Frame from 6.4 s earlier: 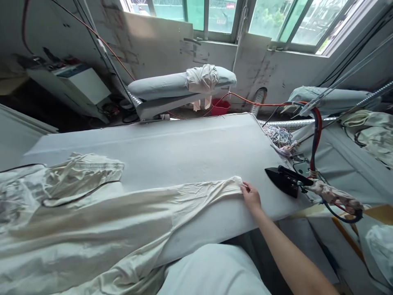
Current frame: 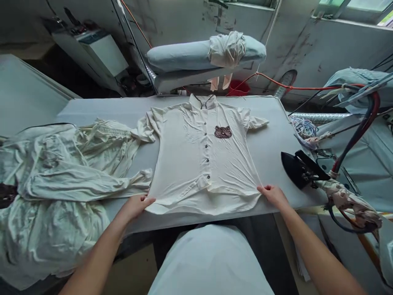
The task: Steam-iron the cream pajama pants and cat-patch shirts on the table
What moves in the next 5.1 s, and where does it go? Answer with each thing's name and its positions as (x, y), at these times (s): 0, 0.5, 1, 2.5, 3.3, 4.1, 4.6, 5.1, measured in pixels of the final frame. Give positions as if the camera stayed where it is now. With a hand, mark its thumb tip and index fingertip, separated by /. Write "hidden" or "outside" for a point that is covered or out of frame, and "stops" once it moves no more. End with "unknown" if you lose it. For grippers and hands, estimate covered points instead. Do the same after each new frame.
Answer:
cream button-up shirt with cat patch: (204, 156) (204, 155) (206, 155) (205, 152) (203, 158) (199, 157) (196, 151) (202, 148)
black steam iron with hose: (301, 170) (301, 170) (301, 170) (251, 148) (181, 213) (161, 219) (174, 214) (254, 225)
left hand: (155, 200)/(144, 205) (204, 188)/(203, 181) (220, 201)/(219, 204) (262, 209)/(258, 184) (145, 206)/(146, 206) (146, 202)/(149, 203) (155, 186)/(157, 186) (223, 192)/(225, 195)
right hand: (259, 187)/(264, 194) (215, 200)/(214, 199) (263, 198)/(267, 203) (238, 142)/(244, 148) (168, 215)/(180, 213) (146, 233)/(162, 226) (160, 235)/(164, 232) (236, 227)/(244, 230)

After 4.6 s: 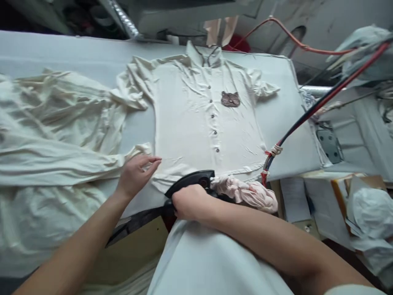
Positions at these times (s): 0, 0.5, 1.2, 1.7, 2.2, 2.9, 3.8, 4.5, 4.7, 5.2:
cream button-up shirt with cat patch: (206, 119) (211, 116) (226, 110) (240, 108) (235, 108) (219, 120) (189, 119) (195, 124) (206, 132) (210, 137)
black steam iron with hose: (190, 188) (266, 193) (269, 183) (271, 185) (273, 172) (262, 156) (211, 107) (213, 147) (275, 139) (296, 135)
left hand: (160, 161)/(161, 161) (235, 165)/(235, 167) (270, 156)/(268, 157) (272, 155)/(269, 156) (273, 152)/(271, 151) (244, 149)/(243, 149) (140, 86)/(138, 93) (143, 105)/(139, 105) (161, 139)/(158, 141) (137, 159)/(147, 164)
right hand: (177, 210)/(179, 207) (253, 195)/(259, 196) (271, 168)/(268, 175) (275, 166)/(272, 174) (273, 154)/(271, 161) (259, 141)/(258, 149) (198, 89)/(204, 97) (199, 143)/(204, 145) (272, 119)/(273, 128) (261, 145)/(258, 148)

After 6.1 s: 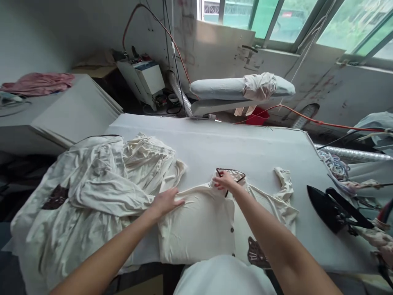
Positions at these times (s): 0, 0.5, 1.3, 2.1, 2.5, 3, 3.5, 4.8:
cream button-up shirt with cat patch: (218, 225) (233, 213) (231, 215) (230, 225) (228, 224) (229, 222) (222, 214) (239, 229)
left hand: (181, 198)/(177, 196) (222, 170)/(222, 169) (230, 171)/(222, 171) (218, 199)/(222, 197) (220, 188)/(217, 188) (215, 178)/(214, 183) (208, 175)/(203, 179) (223, 219)/(224, 213)
right hand: (217, 177)/(217, 173) (259, 176)/(254, 174) (246, 172)/(244, 170) (248, 196)/(245, 196) (243, 186)/(241, 183) (248, 178)/(245, 177) (215, 176)/(214, 186) (320, 210)/(322, 212)

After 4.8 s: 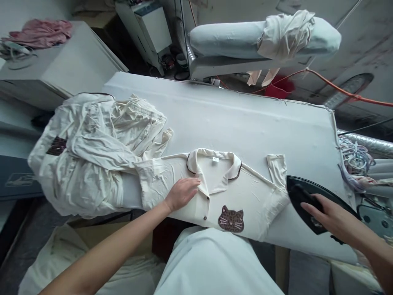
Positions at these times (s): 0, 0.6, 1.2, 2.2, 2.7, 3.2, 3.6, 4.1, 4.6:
cream button-up shirt with cat patch: (210, 201) (206, 194) (206, 191) (187, 192) (191, 188) (188, 194) (193, 187) (203, 192) (204, 194)
black steam iron with hose: (314, 205) (239, 184) (234, 170) (205, 188) (204, 163) (176, 165) (215, 163) (245, 187) (224, 179)
left hand: (196, 190)/(199, 185) (233, 154)/(233, 153) (221, 143)/(222, 144) (197, 151)/(196, 152) (159, 164)/(148, 168) (145, 163)/(142, 168) (188, 147)/(189, 147) (201, 146)/(197, 147) (199, 153)/(196, 153)
right hand: (299, 198)/(303, 200) (230, 186)/(239, 188) (229, 155)/(234, 162) (191, 178)/(198, 184) (191, 150)/(198, 157) (148, 169)/(163, 165) (193, 154)/(205, 161) (229, 175)/(240, 186) (206, 171)/(218, 180)

